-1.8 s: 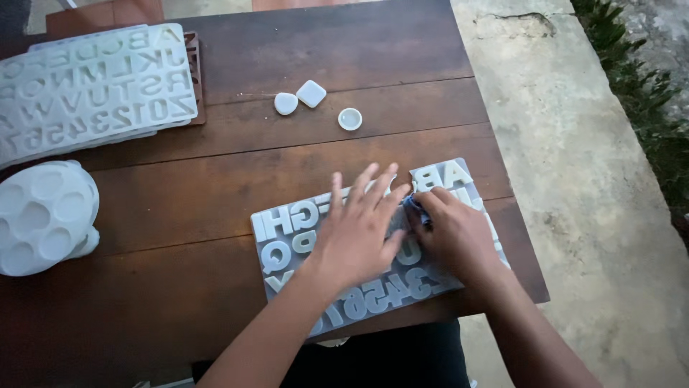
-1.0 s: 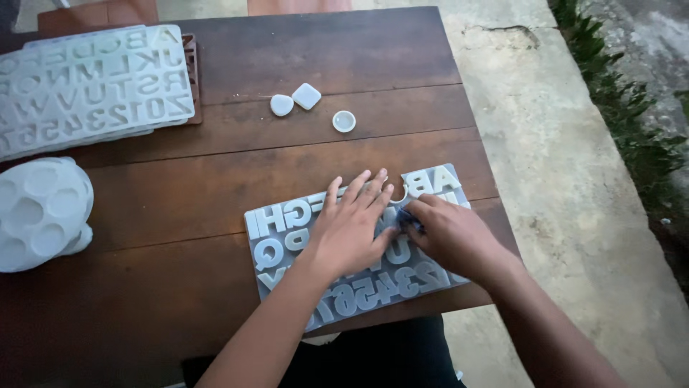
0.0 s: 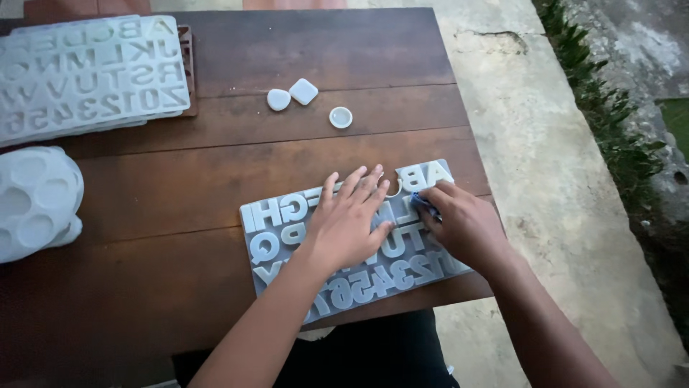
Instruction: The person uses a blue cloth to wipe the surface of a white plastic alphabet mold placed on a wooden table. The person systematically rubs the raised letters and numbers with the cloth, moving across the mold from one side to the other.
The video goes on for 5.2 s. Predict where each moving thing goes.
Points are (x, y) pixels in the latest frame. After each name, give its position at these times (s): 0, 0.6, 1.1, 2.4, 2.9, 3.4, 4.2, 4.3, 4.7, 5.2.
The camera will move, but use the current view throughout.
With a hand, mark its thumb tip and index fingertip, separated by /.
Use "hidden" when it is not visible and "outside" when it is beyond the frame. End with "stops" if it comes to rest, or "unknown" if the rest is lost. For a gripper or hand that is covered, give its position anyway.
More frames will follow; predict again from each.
blue cloth: (424, 205) (427, 207) (429, 212) (431, 215) (431, 214) (440, 182) (429, 176) (428, 170) (430, 176) (455, 163)
left hand: (391, 223)/(386, 184) (391, 222)/(385, 184) (391, 223)/(385, 184) (412, 228)/(413, 200) (410, 228)/(412, 199) (412, 227)/(412, 201) (422, 214)/(416, 179) stops
right hand: (420, 215)/(420, 199) (425, 216)/(425, 207) (426, 223)/(424, 210) (432, 229)/(433, 220) (435, 222)/(432, 216) (435, 190)/(435, 184) (432, 190)/(437, 176) (429, 185)/(433, 170) (432, 189)/(435, 174) (447, 167)/(450, 159)

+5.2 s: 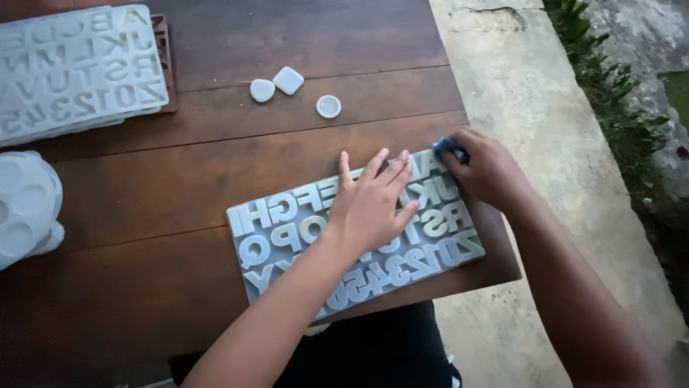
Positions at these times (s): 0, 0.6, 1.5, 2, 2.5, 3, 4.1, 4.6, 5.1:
blue cloth: (449, 149) (454, 176) (461, 203) (442, 205) (439, 205) (437, 209) (478, 223) (473, 227) (454, 208)
left hand: (415, 203)/(410, 167) (416, 203)/(411, 168) (416, 202)/(410, 169) (415, 200)/(410, 168) (411, 197)/(409, 168) (402, 192)/(412, 170) (436, 228)/(438, 198) (432, 226)/(433, 200) (430, 229)/(427, 199)
right hand: (441, 153)/(444, 145) (450, 184)/(449, 174) (458, 221)/(456, 201) (441, 216)/(437, 204) (439, 210)/(431, 205) (433, 216)/(431, 212) (473, 233)/(474, 221) (471, 236)/(466, 225) (452, 219)/(450, 206)

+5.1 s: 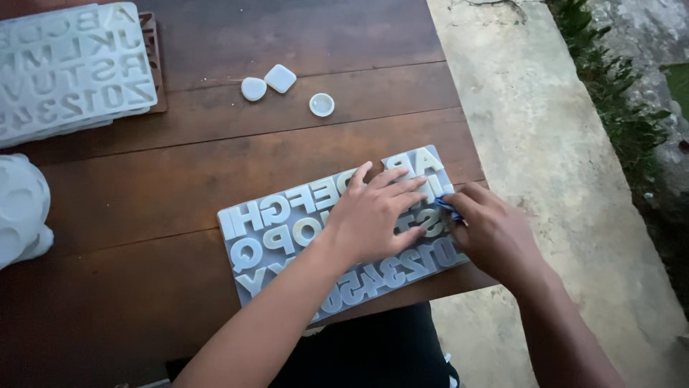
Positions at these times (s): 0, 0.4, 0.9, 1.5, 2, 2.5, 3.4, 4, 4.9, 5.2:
blue cloth: (449, 208) (444, 206) (426, 217) (417, 232) (421, 232) (419, 233) (441, 239) (439, 230) (378, 214) (381, 222)
white alphabet mold with a notched edge: (348, 232) (349, 234) (350, 233) (348, 236) (349, 234) (348, 235) (346, 235) (346, 234) (328, 229) (326, 230)
left hand: (423, 230)/(421, 200) (420, 231)/(421, 200) (391, 197)/(406, 186) (404, 203)/(408, 184) (403, 204)/(408, 184) (402, 202)/(407, 184) (402, 201)/(408, 185) (397, 187)/(402, 166) (357, 212)/(350, 172) (359, 212)/(349, 173)
right hand: (447, 219)/(445, 206) (445, 216)/(441, 202) (432, 234)/(424, 219) (420, 252)/(416, 237) (423, 249)/(420, 228) (420, 251)/(418, 235) (447, 258)/(443, 240) (434, 239)/(431, 229) (379, 231)/(377, 213) (385, 239)/(382, 226)

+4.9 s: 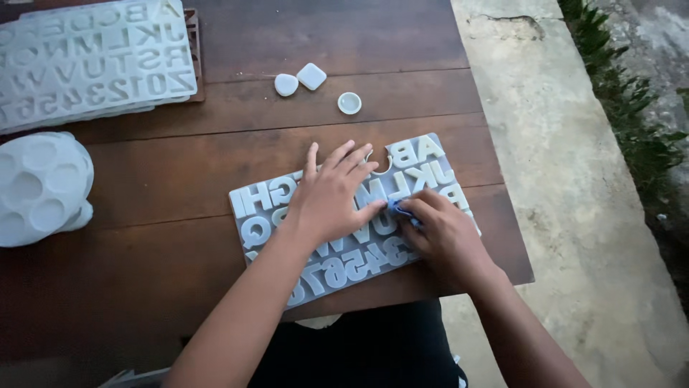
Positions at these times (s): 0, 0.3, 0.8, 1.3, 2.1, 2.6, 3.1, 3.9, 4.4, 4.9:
blue cloth: (402, 208) (403, 216) (406, 219) (405, 223) (392, 237) (396, 244) (377, 234) (379, 242) (377, 210) (382, 218)
left hand: (382, 204)/(376, 166) (385, 204)/(375, 167) (385, 208)/(376, 170) (389, 207)/(375, 170) (388, 207)/(376, 172) (380, 200)/(376, 170) (366, 186)/(369, 163) stops
right hand: (402, 225)/(401, 207) (407, 232)/(404, 220) (406, 232)/(405, 217) (411, 237)/(409, 228) (403, 259)/(398, 250) (393, 256)/(391, 238) (374, 248)/(378, 231) (383, 257)/(380, 242) (389, 231)/(387, 216) (393, 232)/(391, 227)

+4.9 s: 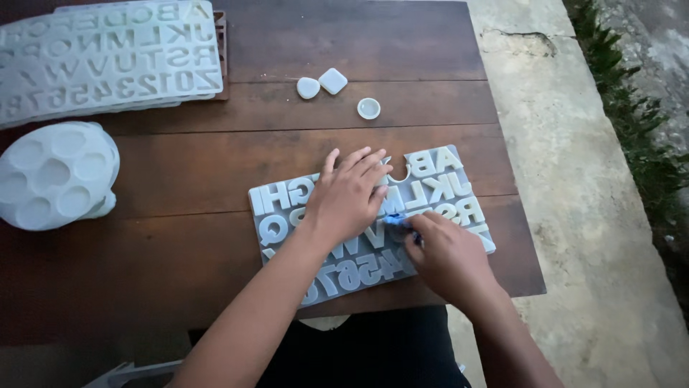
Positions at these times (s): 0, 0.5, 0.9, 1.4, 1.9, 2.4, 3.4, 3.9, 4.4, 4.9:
blue cloth: (398, 222) (400, 221) (398, 217) (401, 210) (404, 208) (404, 208) (389, 216) (371, 215) (363, 222) (366, 220)
left hand: (387, 188)/(388, 170) (387, 186)/(389, 169) (388, 187)/(389, 169) (385, 188)/(386, 168) (385, 187)/(388, 169) (385, 187)/(387, 169) (371, 179)/(382, 151) (356, 172)/(375, 149) stops
right hand: (410, 236)/(407, 232) (408, 238)/(407, 233) (402, 229)/(402, 226) (404, 229)/(404, 217) (406, 226)/(407, 211) (407, 226)/(408, 215) (394, 234)/(395, 223) (380, 238)/(383, 228) (366, 250)/(368, 239) (364, 242)/(367, 235)

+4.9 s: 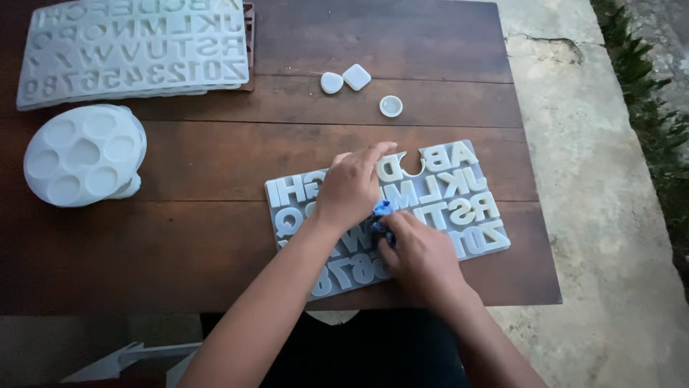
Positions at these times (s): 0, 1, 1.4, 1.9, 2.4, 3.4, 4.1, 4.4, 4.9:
blue cloth: (383, 216) (378, 216) (381, 226) (359, 205) (361, 214) (368, 208) (348, 215) (334, 198) (320, 207)
left hand: (376, 163)/(394, 147) (375, 156)/(392, 138) (348, 150)/(369, 147) (327, 250)/(312, 215) (330, 254)/(319, 220) (332, 254)/(319, 219) (331, 253)/(320, 218) (332, 254)/(313, 212) (327, 267)/(306, 209)
right hand: (380, 237)/(383, 231) (380, 242)/(381, 231) (383, 249)/(385, 237) (369, 232)/(366, 223) (365, 230)/(367, 229) (364, 233)/(364, 228) (361, 238)/(354, 230) (341, 219)/(342, 215) (327, 230)/(328, 228)

